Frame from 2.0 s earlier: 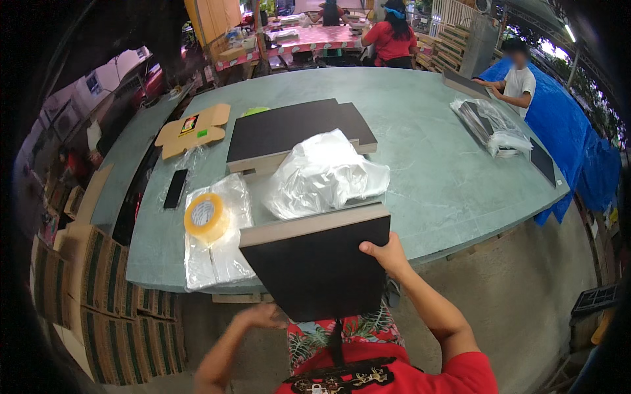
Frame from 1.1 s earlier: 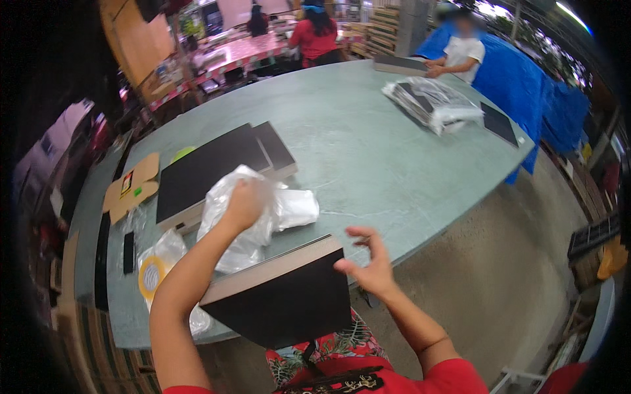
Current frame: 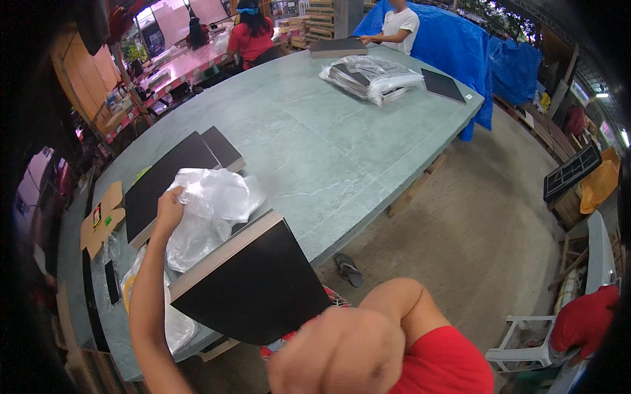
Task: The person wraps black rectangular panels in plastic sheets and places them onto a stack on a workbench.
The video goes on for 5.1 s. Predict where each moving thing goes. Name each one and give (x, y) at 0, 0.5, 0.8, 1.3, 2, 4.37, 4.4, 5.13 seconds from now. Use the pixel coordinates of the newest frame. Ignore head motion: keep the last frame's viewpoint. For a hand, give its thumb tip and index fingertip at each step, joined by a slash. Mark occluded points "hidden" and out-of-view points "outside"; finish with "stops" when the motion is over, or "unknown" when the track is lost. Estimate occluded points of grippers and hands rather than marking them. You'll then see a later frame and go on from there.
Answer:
bunch of clear plastic bags: (209, 205) (206, 198) (162, 212) (273, 356) (285, 333) (260, 321) (260, 321) (202, 348)
left hand: (173, 195)/(175, 182) (170, 187)/(173, 183) (111, 213)/(118, 205) (274, 354)/(271, 344) (253, 322)/(264, 324) (297, 315)/(290, 295) (298, 315)/(293, 296) (271, 327)/(267, 327)
right hand: outside (303, 238)/(302, 225) (295, 248)/(295, 239) (273, 298)/(263, 269) (442, 135)/(455, 127) (303, 298)/(303, 300) (302, 297)/(302, 300) (282, 311)/(282, 311)

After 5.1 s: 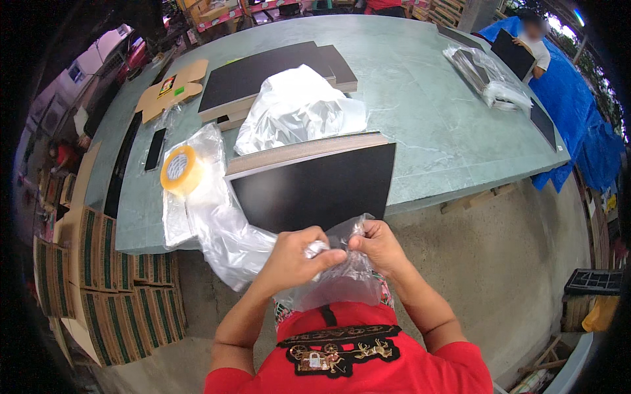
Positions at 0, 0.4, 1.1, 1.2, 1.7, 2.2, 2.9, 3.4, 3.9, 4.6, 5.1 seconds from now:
bunch of clear plastic bags: (237, 246) (261, 266) (288, 277) (236, 278) (215, 226) (256, 258) (227, 261) (220, 261) (220, 278) (230, 299) (251, 322)
black and white panel: (314, 197) (314, 197) (314, 197) (314, 197) (314, 197) (314, 197) (314, 197) (306, 233) (303, 222) (322, 319) (332, 319)
clear plastic bag: (340, 266) (324, 259) (290, 244) (257, 241) (311, 240) (318, 296) (321, 235) (285, 215) (284, 247) (322, 337) (330, 322)
left hand: (328, 253)/(322, 251) (239, 254)/(237, 257) (274, 260)/(270, 262) (196, 247)/(195, 251) (295, 246)/(298, 246) (272, 344)/(274, 336) (257, 305)/(257, 297) (210, 232)/(214, 200) (215, 256)/(215, 241) (251, 361)/(260, 362) (274, 300)/(269, 292)
right hand: (347, 242)/(343, 242) (358, 215)/(359, 244) (339, 223)/(334, 235) (349, 219)/(345, 229) (344, 214)/(334, 221) (370, 293)/(370, 277) (401, 179)/(397, 156) (412, 199)/(388, 168) (417, 210)/(404, 194) (413, 325)/(390, 316) (382, 275)/(377, 273)

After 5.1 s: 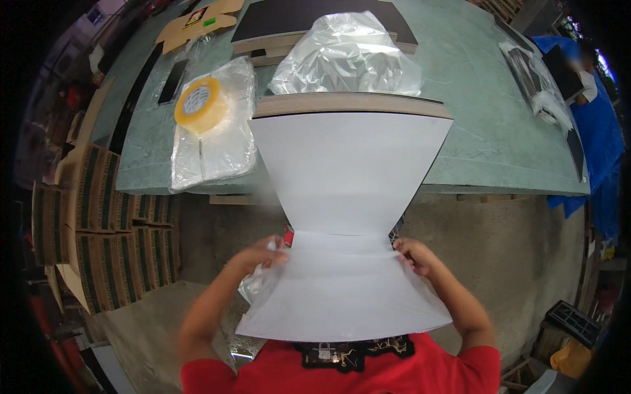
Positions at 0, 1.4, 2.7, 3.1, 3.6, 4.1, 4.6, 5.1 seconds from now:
bunch of clear plastic bags: (256, 282) (349, 208) (268, 223) (293, 235) (259, 238) (261, 228) (249, 227) (286, 242)
black and white panel: (343, 291) (357, 302) stops
clear plastic bag: (343, 295) (357, 307) stops
clear plastic bag: hidden hidden (370, 212) (371, 241) (358, 224) (349, 216) (343, 189) (411, 229)
left hand: (285, 261)/(280, 250) (386, 199)/(385, 161) (222, 190)/(226, 192) (329, 239)/(333, 239) (241, 188)/(238, 183) (258, 180)/(250, 181) (218, 151)/(212, 141) (368, 213)/(364, 216)
right hand: (400, 252)/(395, 248) (343, 223)/(338, 195) (421, 208)/(416, 211) (391, 223)/(386, 228) (426, 211)/(423, 219) (422, 201)/(413, 210) (435, 204)/(430, 214) (376, 255)/(371, 246)

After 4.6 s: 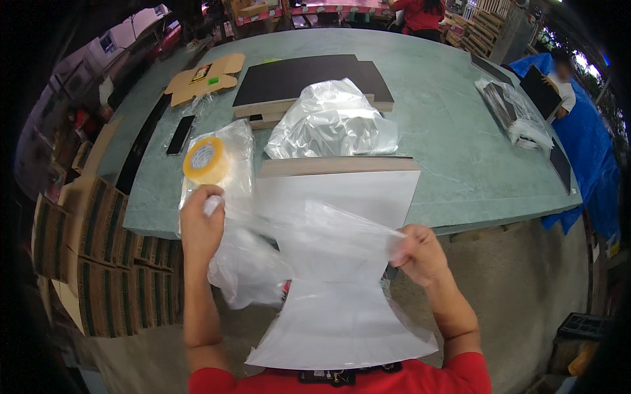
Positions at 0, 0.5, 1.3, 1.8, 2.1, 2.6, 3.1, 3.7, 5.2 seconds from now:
bunch of clear plastic bags: (246, 268) (276, 276) (249, 270) (251, 264) (217, 247) (241, 289) (254, 297) (336, 256) (316, 257)
black and white panel: (335, 222) (335, 222) (335, 222) (335, 222) (329, 241) (342, 339) (336, 324) (345, 340) (345, 340)
clear plastic bag: (320, 234) (376, 264) (385, 258) (295, 229) (331, 211) (342, 340) (335, 326) (345, 344) (345, 344)
left hand: (223, 204)/(218, 195) (341, 253)/(339, 255) (304, 307)/(308, 300) (209, 200)/(206, 188) (239, 219)/(255, 193) (294, 281)/(290, 280) (318, 346)/(323, 340) (344, 236)/(327, 179) (365, 271)/(348, 267)
right hand: (400, 243)/(399, 252) (353, 289)/(349, 282) (416, 245)/(418, 231) (398, 237)/(384, 210) (435, 219)/(423, 193) (384, 280)/(384, 279) (400, 364)/(367, 367) (347, 246)/(347, 225) (380, 259)/(368, 253)

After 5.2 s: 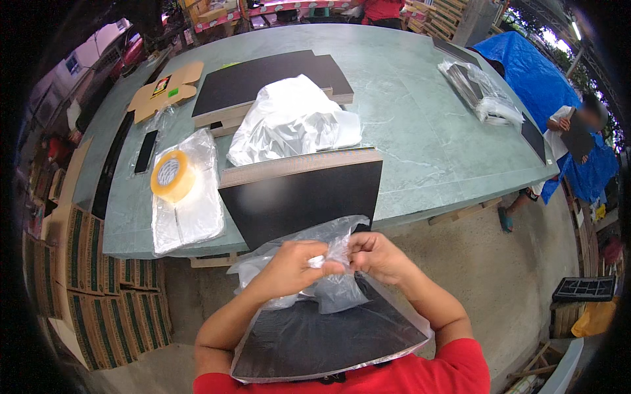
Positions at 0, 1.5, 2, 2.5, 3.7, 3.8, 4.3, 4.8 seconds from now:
bunch of clear plastic bags: (286, 261) (227, 237) (242, 294) (233, 265) (210, 301) (230, 322) (238, 306) (240, 280)
black and white panel: (305, 207) (305, 207) (305, 207) (305, 207) (307, 271) (316, 291) (328, 330) (328, 330)
clear plastic bag: (335, 268) (316, 257) (339, 295) (342, 259) (310, 261) (315, 290) (327, 334) (327, 334)
left hand: (336, 269)/(320, 267) (305, 266)/(307, 261) (256, 269)/(263, 270) (283, 331)/(282, 321) (218, 276)/(221, 245) (241, 302)/(252, 285) (256, 286)/(250, 278) (315, 288)/(310, 284)
right hand: (351, 255)/(338, 250) (320, 267)/(315, 235) (383, 307)/(370, 321) (380, 236)/(374, 226) (417, 244)/(408, 229) (393, 273)/(381, 267) (376, 256)/(377, 256) (333, 304)/(326, 298)

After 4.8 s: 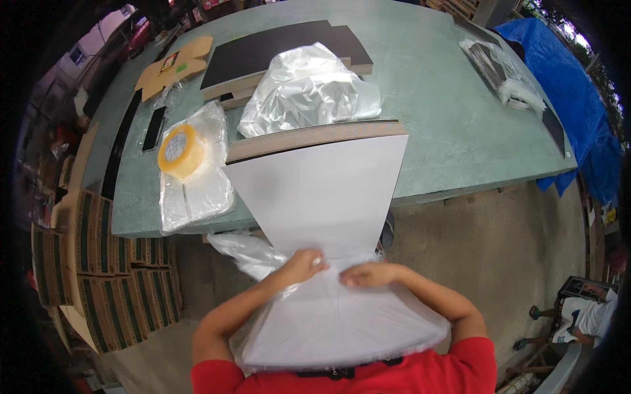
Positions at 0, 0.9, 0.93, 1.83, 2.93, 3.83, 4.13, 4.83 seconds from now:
bunch of clear plastic bags: (251, 256) (281, 261) (276, 266) (281, 255) (261, 264) (218, 235) (224, 238) (250, 293)
clear plastic bag: hidden (345, 235) (350, 235) (327, 256) (315, 234) (334, 231) (296, 193) (370, 242)
left hand: (328, 267)/(323, 262) (334, 217)/(333, 214) (333, 229)/(332, 227) (307, 217)/(306, 223) (290, 212)/(292, 216) (320, 223)/(308, 224) (224, 191)/(220, 190) (283, 261)/(292, 252)
right hand: (346, 284)/(339, 278) (359, 223)/(353, 222) (363, 219)/(355, 216) (543, 141)/(544, 136) (349, 245)/(344, 238) (348, 203)/(347, 221) (380, 209)/(377, 218) (387, 259)/(363, 277)

